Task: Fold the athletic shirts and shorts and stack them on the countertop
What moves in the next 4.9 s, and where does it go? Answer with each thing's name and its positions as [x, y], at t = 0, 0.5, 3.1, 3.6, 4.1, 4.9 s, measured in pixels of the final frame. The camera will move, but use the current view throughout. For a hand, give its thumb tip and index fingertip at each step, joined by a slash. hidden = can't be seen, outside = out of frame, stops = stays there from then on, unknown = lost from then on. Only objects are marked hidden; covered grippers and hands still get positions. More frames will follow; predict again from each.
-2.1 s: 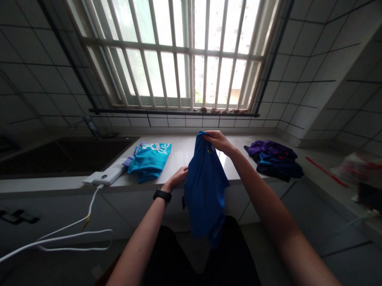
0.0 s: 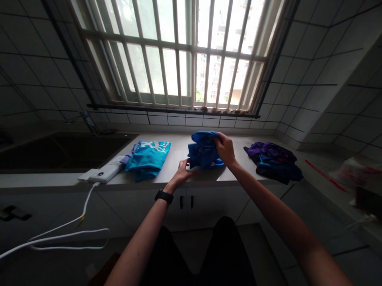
blue marathon T-shirt: [205, 151] [218, 147] [200, 175] [201, 177] [200, 176] [196, 166]
left hand: [199, 171]/[192, 160] [193, 165]/[193, 166] [190, 170]/[186, 159] unknown
right hand: [210, 137]/[206, 140] [247, 111]/[240, 114] [225, 151]/[223, 151] [200, 171]/[191, 157] [205, 141]/[204, 147] [211, 151]/[211, 156]

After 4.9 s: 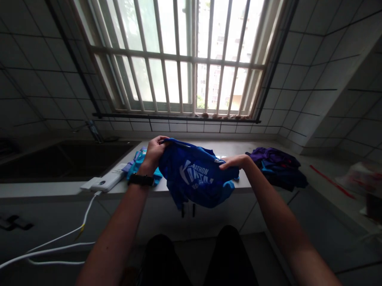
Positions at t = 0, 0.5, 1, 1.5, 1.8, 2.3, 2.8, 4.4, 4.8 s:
blue marathon T-shirt: [197, 173] [196, 175] [201, 180] [210, 181] [207, 183] [207, 187] [200, 189] [200, 186] [200, 184]
left hand: [174, 141]/[172, 140] [176, 147]/[173, 148] [189, 172]/[189, 162] [190, 169]/[186, 168] [186, 169]/[182, 164] [194, 173]/[188, 174] [191, 151]/[192, 152] [172, 162]/[174, 163] [158, 147]/[162, 146]
right hand: [212, 159]/[212, 163] [213, 158]/[213, 160] [217, 169]/[217, 164] [244, 159]/[232, 144] [231, 155]/[229, 149] [216, 164]/[220, 170] [211, 175]/[216, 173] [215, 160]/[217, 156] [206, 161]/[209, 158]

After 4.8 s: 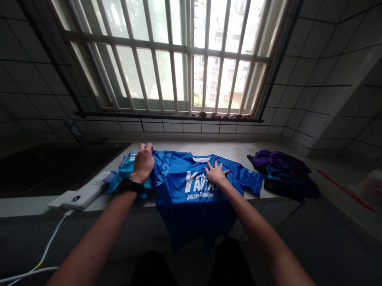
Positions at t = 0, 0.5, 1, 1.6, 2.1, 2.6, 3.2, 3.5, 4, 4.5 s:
blue marathon T-shirt: [197, 195] [201, 194] [201, 192] [201, 193] [202, 193] [204, 195] [207, 195] [207, 194] [206, 196] [204, 195]
left hand: [147, 153]/[153, 151] [162, 167]/[158, 166] [172, 171]/[169, 168] unknown
right hand: [205, 167]/[208, 162] [207, 166]/[211, 159] [204, 169]/[210, 164] [204, 169]/[210, 164] [204, 169]/[210, 163] [205, 170]/[209, 164] [248, 174]/[249, 172] [244, 163]/[245, 166] [211, 159]/[208, 163] [209, 176]/[209, 169]

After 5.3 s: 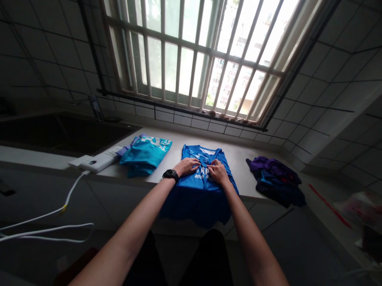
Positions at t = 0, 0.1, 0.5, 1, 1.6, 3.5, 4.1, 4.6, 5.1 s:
blue marathon T-shirt: [200, 184] [200, 184] [200, 184] [199, 184] [199, 184] [199, 185] [200, 173] [198, 183] [201, 175]
left hand: [198, 167]/[201, 166] [198, 167]/[201, 166] [197, 166]/[202, 163] [198, 166]/[201, 162] [199, 168]/[202, 165] [188, 157]/[185, 153] [194, 135]/[191, 135] [170, 177]/[171, 179] [182, 157]/[182, 157]
right hand: [208, 167]/[206, 167] [208, 168]/[204, 166] [206, 169]/[203, 166] [206, 169]/[204, 164] [204, 169]/[202, 164] [218, 161]/[219, 159] [222, 140]/[222, 139] [224, 186]/[226, 190] [222, 164]/[219, 158]

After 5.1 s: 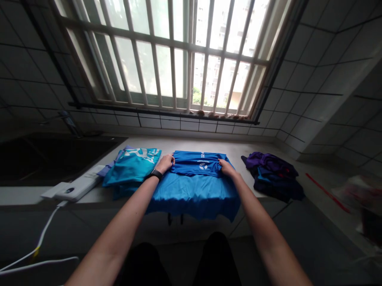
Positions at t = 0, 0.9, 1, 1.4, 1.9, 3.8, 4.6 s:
blue marathon T-shirt: [197, 181] [198, 174] [198, 171] [199, 174] [198, 174] [199, 175] [200, 179]
left hand: [173, 166]/[174, 165] [172, 174]/[173, 174] [173, 170]/[174, 170] [161, 173]/[164, 174] [181, 182]/[184, 185] [190, 187]/[186, 180] [170, 198]/[176, 192]
right hand: [217, 166]/[213, 161] [224, 175]/[218, 169] [223, 170]/[218, 164] [235, 182]/[236, 183] [227, 172]/[224, 165] unknown

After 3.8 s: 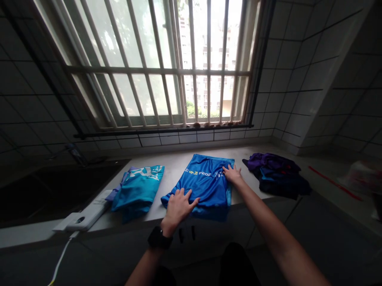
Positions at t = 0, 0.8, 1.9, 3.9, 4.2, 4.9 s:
blue marathon T-shirt: [204, 185] [205, 189] [203, 179] [177, 171] [130, 174] [132, 185]
left hand: [197, 199]/[191, 192] [178, 213]/[184, 206] [202, 190]/[196, 184] [168, 179]/[165, 172] [139, 181]/[138, 179] [156, 186]/[155, 180]

